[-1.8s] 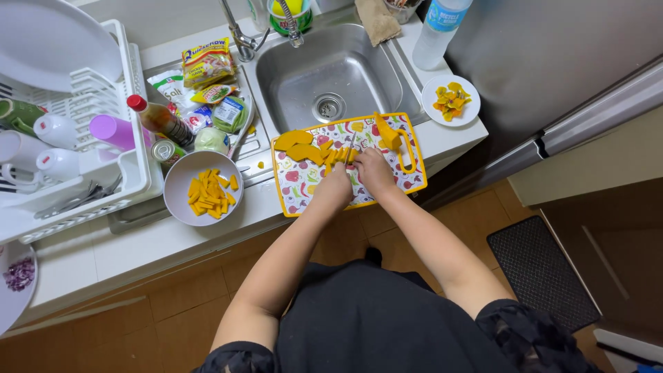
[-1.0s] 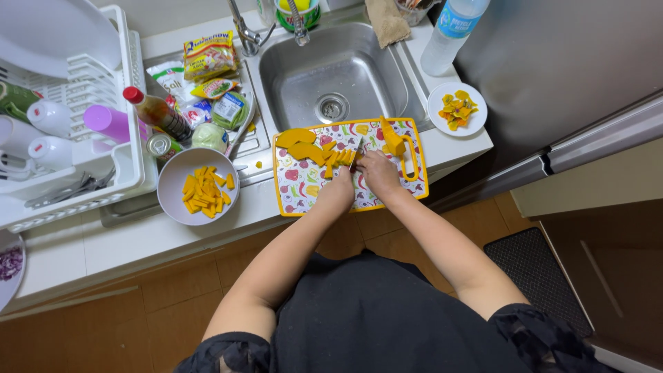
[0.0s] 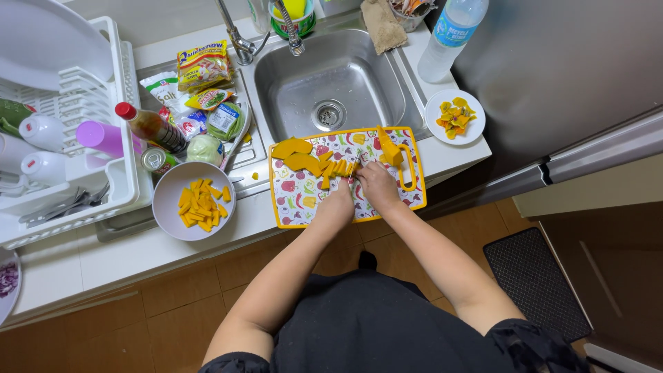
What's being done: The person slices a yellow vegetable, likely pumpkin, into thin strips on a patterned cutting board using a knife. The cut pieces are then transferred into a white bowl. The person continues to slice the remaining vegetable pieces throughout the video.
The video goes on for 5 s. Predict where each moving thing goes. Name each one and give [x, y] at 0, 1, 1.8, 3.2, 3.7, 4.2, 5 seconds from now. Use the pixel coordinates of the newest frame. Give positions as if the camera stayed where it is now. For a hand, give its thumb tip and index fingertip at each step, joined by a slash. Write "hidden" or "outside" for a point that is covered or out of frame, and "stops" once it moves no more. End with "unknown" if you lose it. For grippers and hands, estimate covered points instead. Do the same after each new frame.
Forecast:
kitchen knife: [351, 175] [353, 174] [358, 175] [317, 207] [314, 197] [276, 197] [168, 234]
bunch of cut pumpkin strips: [341, 169] [342, 172] [342, 171] [334, 171] [334, 181] [293, 171] [207, 209]
left hand: [345, 195]/[342, 190] [349, 197]/[343, 195] [348, 200]/[346, 197] [301, 225]/[304, 210] [308, 212]/[309, 196] [272, 214]/[269, 200] [160, 259]/[158, 253]
right hand: [360, 176]/[360, 174] [359, 178]/[361, 177] [361, 177]/[361, 174] [343, 165]/[340, 161] [326, 185]/[331, 178] [288, 180]/[293, 170] [202, 185]/[208, 181]

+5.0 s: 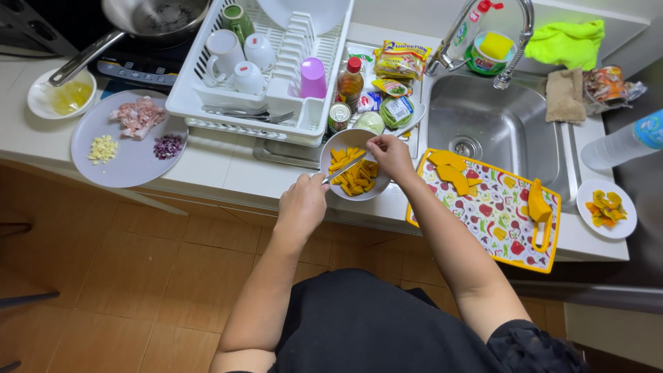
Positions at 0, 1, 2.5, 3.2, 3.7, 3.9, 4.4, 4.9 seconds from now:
kitchen knife: [343, 169] [380, 166] [401, 154] [452, 179] [434, 170] [413, 157] [434, 173] [441, 183]
white bowl of pumpkin strips: [355, 165] [359, 156] [393, 149] stops
small pumpkin strip: [474, 181] [474, 181] [474, 181] [470, 184] [455, 169] hidden hidden hidden
left hand: [327, 186]/[322, 179] [375, 183]/[369, 171] [391, 176]/[387, 165] [436, 200]/[433, 188] [425, 196]/[425, 174] [405, 193]/[398, 161] [420, 198]/[421, 180] [430, 212]/[430, 191]
right hand: [368, 144]/[370, 144] [386, 174]/[392, 161] [411, 169]/[413, 163] [472, 186]/[476, 172] [455, 171]/[456, 165] [437, 164]/[436, 155] [446, 193]/[458, 178] [451, 191]/[463, 179]

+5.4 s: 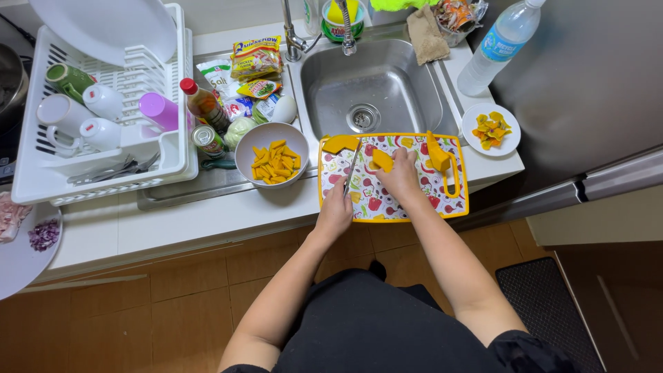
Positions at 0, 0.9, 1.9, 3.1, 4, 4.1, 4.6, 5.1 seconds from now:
kitchen knife: [352, 166] [368, 168] [364, 171] [361, 179] [367, 174] [368, 173] [364, 174] [368, 178]
curved pumpkin slice: [382, 160] [382, 167] [378, 172] [374, 170] stops
left hand: [348, 195]/[346, 176] [360, 193]/[355, 193] [349, 195]/[348, 193] [358, 194]/[352, 193] [358, 199]/[356, 192] [358, 198]/[354, 193] [363, 192]/[354, 191] [361, 199]/[358, 196]
right hand: [381, 171]/[395, 156] [372, 177]/[377, 162] [380, 181]/[377, 166] [381, 177]/[376, 168] stops

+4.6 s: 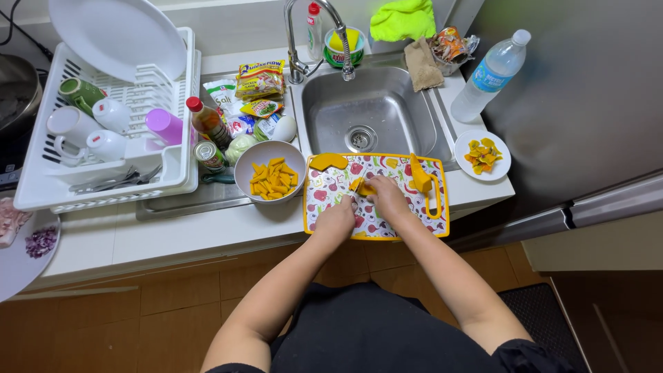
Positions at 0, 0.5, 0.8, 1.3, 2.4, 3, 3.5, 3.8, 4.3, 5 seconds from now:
kitchen knife: [355, 191] [359, 195] [364, 190] [362, 196] [372, 192] [374, 190] [375, 189] [373, 188] [373, 194] [368, 190]
left hand: [353, 208]/[345, 206] [352, 215]/[349, 212] [355, 216]/[350, 211] [359, 219]/[355, 216] [366, 217]/[363, 215] [370, 209]/[363, 211] [368, 213]/[363, 211] [367, 209]/[361, 206] [365, 214]/[361, 206] [360, 207]/[355, 204]
right hand: [369, 199]/[368, 184] [370, 199]/[367, 188] [371, 199]/[368, 192] [375, 200]/[371, 192] [381, 204]/[376, 194] stops

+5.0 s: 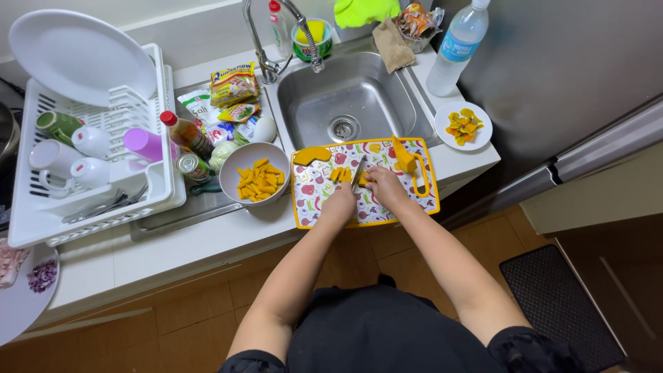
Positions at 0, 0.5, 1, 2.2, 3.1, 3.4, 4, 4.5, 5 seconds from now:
kitchen knife: [356, 175] [359, 174] [367, 171] [362, 172] [368, 174] [369, 177] [362, 206] [329, 204] [314, 197]
curved pumpkin slice: [350, 176] [350, 173] [354, 171] [354, 178] [356, 179] [359, 182] [355, 180] [329, 183] [319, 180]
left hand: [351, 193]/[345, 191] [355, 194]/[352, 194] [361, 196]/[358, 195] [357, 189]/[352, 191] [365, 197]/[359, 195] [362, 199]/[358, 195] [358, 216]/[354, 212] [327, 214]/[322, 203] [316, 205]/[309, 198]
right hand: [367, 185]/[366, 178] [366, 181]/[366, 177] [372, 181]/[369, 178] [372, 185]/[372, 181] [371, 189]/[375, 184] [376, 177]/[378, 172] [363, 159]/[355, 157] [325, 188]/[326, 174] [317, 181]/[319, 176]

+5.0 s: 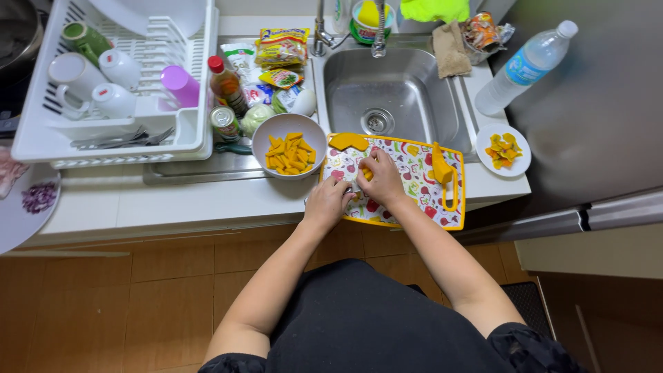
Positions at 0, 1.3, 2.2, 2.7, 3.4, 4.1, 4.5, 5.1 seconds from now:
kitchen knife: [354, 188] [339, 172] [330, 177] [363, 173] [386, 169] [386, 163] stops
curved pumpkin slice: [367, 172] [290, 154] hidden hidden hidden hidden hidden hidden
wide pumpkin slice: [348, 142] [348, 142] [347, 144] [385, 162] [388, 175] stops
left hand: [354, 196]/[348, 188] [323, 186]/[320, 180] [341, 201]/[337, 186] [357, 198]/[353, 189] [378, 187]/[372, 186] [376, 184]/[373, 180] stops
right hand: [360, 172]/[363, 167] [391, 171]/[392, 167] [356, 153]/[354, 130] [384, 171]/[396, 159] [391, 179]/[398, 155] stops

